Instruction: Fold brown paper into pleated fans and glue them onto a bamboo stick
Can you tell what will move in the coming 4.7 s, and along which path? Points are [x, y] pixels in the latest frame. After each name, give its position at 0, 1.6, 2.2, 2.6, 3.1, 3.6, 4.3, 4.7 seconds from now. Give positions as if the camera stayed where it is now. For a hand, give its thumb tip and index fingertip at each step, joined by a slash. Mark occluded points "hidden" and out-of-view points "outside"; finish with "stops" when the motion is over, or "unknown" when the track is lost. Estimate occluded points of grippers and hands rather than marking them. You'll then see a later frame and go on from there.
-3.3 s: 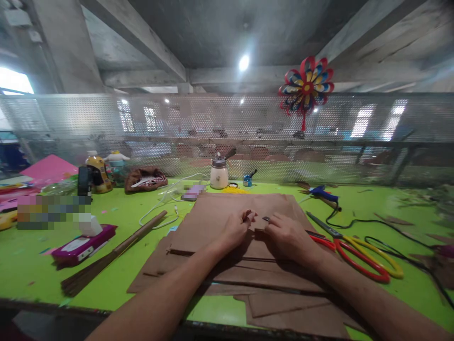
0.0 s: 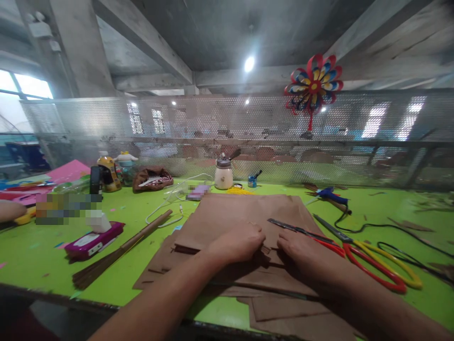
small brown paper sheet with accordion folds: [271, 252] [266, 245] [264, 249] [269, 248] [273, 250] [275, 246] [278, 227] [276, 225]
tightly pleated brown paper bundle: hidden [257, 229] [255, 225] [258, 226] [255, 225] [255, 224] [252, 216] [259, 222]
left hand: [265, 257]/[258, 247] [266, 235]/[262, 244] [271, 237]/[261, 238] [273, 236]/[267, 241] [271, 242]/[262, 240] [274, 239]/[261, 237] [268, 227]/[261, 230] [276, 237]/[277, 244]
right hand: [285, 254]/[283, 255] [280, 244]/[275, 248] [273, 240]/[269, 236] [273, 233]/[278, 244] [275, 232]/[281, 242] [278, 229]/[287, 240] [290, 213]/[284, 216] [283, 230]/[279, 233]

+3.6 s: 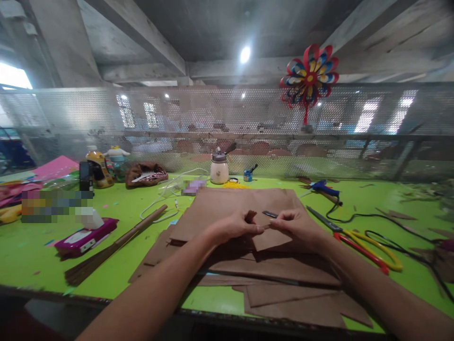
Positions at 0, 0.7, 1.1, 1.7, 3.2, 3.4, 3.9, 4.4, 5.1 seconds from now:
small brown paper sheet with accordion folds: [269, 238] [272, 219] [269, 217] [265, 236] [263, 238] [264, 239] [264, 241] [260, 238] [265, 236]
tightly pleated brown paper bundle: [250, 217] [247, 209] [253, 215] [253, 218] hidden hidden [254, 225] [253, 217] [255, 220]
left hand: [268, 231]/[256, 230] [262, 219]/[255, 223] [270, 228]/[271, 235] [265, 227]/[262, 232] [255, 236]/[251, 240] [256, 243]/[251, 240] [258, 237]/[255, 240] [265, 228]/[259, 233] [268, 230]/[261, 237]
right hand: [272, 221]/[281, 231] [284, 205]/[278, 208] [277, 222]/[272, 225] [266, 232]/[270, 239] [277, 246]/[279, 248] [278, 245]/[280, 249] [279, 242]/[278, 244] [278, 239]/[278, 240] [271, 228]/[269, 231]

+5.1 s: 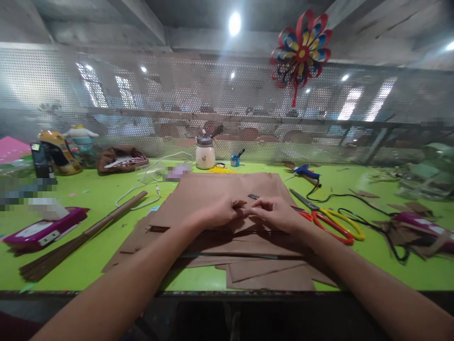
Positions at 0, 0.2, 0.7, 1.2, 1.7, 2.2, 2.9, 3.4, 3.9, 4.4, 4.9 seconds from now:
small brown paper sheet with accordion folds: [248, 219] [252, 218] [253, 216] [254, 212] [254, 212] [250, 206] [257, 205] [248, 220] stops
tightly pleated brown paper bundle: [238, 204] [240, 204] [234, 202] [236, 203] [241, 205] [233, 199] [238, 201] [233, 196] [241, 211] stops
left hand: [251, 213]/[243, 220] [252, 213]/[244, 222] [246, 212]/[240, 218] [247, 210]/[243, 219] [248, 210]/[245, 216] [244, 206]/[237, 212] [254, 212]/[255, 221] [243, 201]/[237, 209] [248, 219]/[240, 225] [243, 218]/[237, 223] [245, 216]/[240, 221]
right hand: [253, 211]/[252, 214] [253, 211]/[255, 217] [258, 206]/[264, 214] [257, 204]/[257, 208] [256, 206]/[257, 210] [262, 198]/[253, 202] [259, 211]/[254, 213] [254, 220]/[253, 225] [254, 218]/[251, 222] [258, 218]/[258, 225] [261, 221]/[261, 224]

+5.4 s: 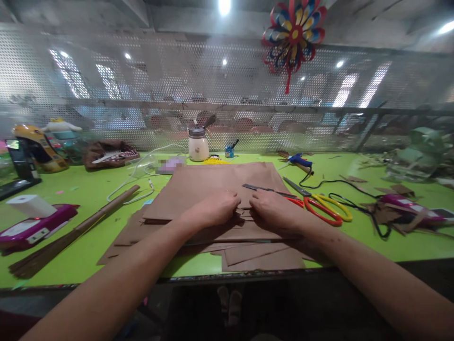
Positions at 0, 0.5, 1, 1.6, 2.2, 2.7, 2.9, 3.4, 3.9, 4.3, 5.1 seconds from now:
small brown paper sheet with accordion folds: [245, 210] [243, 210] [240, 204] [242, 202] [245, 205] [245, 202] [248, 191] [254, 189] [244, 206] stops
tightly pleated brown paper bundle: [233, 199] [230, 195] [228, 191] [228, 191] [231, 193] [226, 191] [224, 185] [227, 185] [236, 199] [233, 201] [231, 201]
left hand: [237, 214]/[234, 212] [239, 215]/[233, 213] [234, 200]/[232, 208] [242, 201]/[236, 206] [243, 203]/[235, 210] [240, 202]/[232, 208] [241, 196]/[237, 201] [244, 196]/[242, 200] [241, 209]/[239, 215] [236, 208]/[232, 213] [234, 206]/[226, 211]
right hand: [255, 210]/[257, 211] [253, 211]/[252, 215] [253, 201]/[249, 206] [247, 200]/[240, 191] [247, 199]/[249, 204] [256, 193]/[247, 192] [260, 188]/[248, 179] [256, 192]/[251, 192] [245, 208]/[243, 211] [248, 209]/[247, 213] [255, 212]/[256, 213]

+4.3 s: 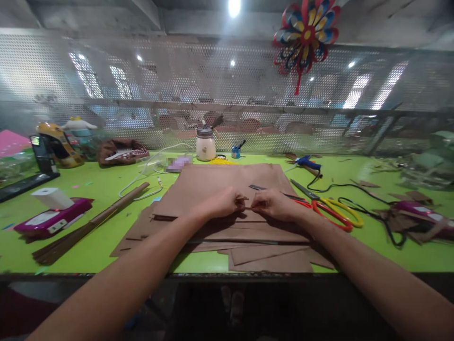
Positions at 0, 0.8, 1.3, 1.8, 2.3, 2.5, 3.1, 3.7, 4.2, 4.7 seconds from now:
small brown paper sheet with accordion folds: [249, 209] [248, 206] [249, 204] [250, 201] [252, 203] [255, 201] [257, 203] [256, 196] [266, 195] [252, 210]
tightly pleated brown paper bundle: [240, 201] [238, 201] [236, 190] [234, 189] [240, 193] [242, 196] [241, 195] [235, 190] [240, 190] [240, 195]
left hand: [243, 208]/[239, 213] [240, 206]/[233, 211] [244, 197]/[240, 205] [247, 202]/[243, 204] [251, 204]/[250, 208] [254, 211]/[254, 205] [254, 204]/[246, 212] [249, 199]/[240, 207] [256, 204]/[254, 211] unknown
right hand: [254, 209]/[253, 213] [262, 213]/[263, 214] [262, 204]/[263, 206] [258, 204]/[256, 201] [255, 201]/[255, 204] [256, 200]/[256, 202] [261, 200]/[263, 205] [269, 187]/[273, 193] [263, 205]/[257, 201] [257, 208]/[258, 215]

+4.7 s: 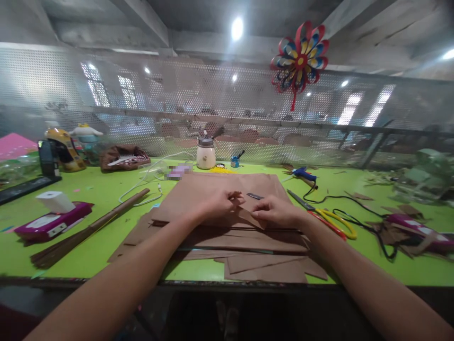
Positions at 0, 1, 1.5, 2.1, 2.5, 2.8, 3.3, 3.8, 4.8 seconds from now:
small brown paper sheet with accordion folds: [250, 218] [248, 220] [250, 220] [248, 216] [248, 216] [251, 212] [251, 213] [253, 213] [260, 204]
tightly pleated brown paper bundle: [238, 204] [238, 211] [240, 213] [235, 201] [236, 203] [240, 203] [239, 206] [238, 205] [237, 200]
right hand: [254, 216]/[255, 223] [260, 219]/[258, 224] [262, 223]/[263, 225] [255, 220]/[258, 218] [255, 216]/[253, 215] [253, 211]/[254, 216] [256, 209]/[261, 214] [257, 211]/[261, 219] [261, 207]/[258, 210]

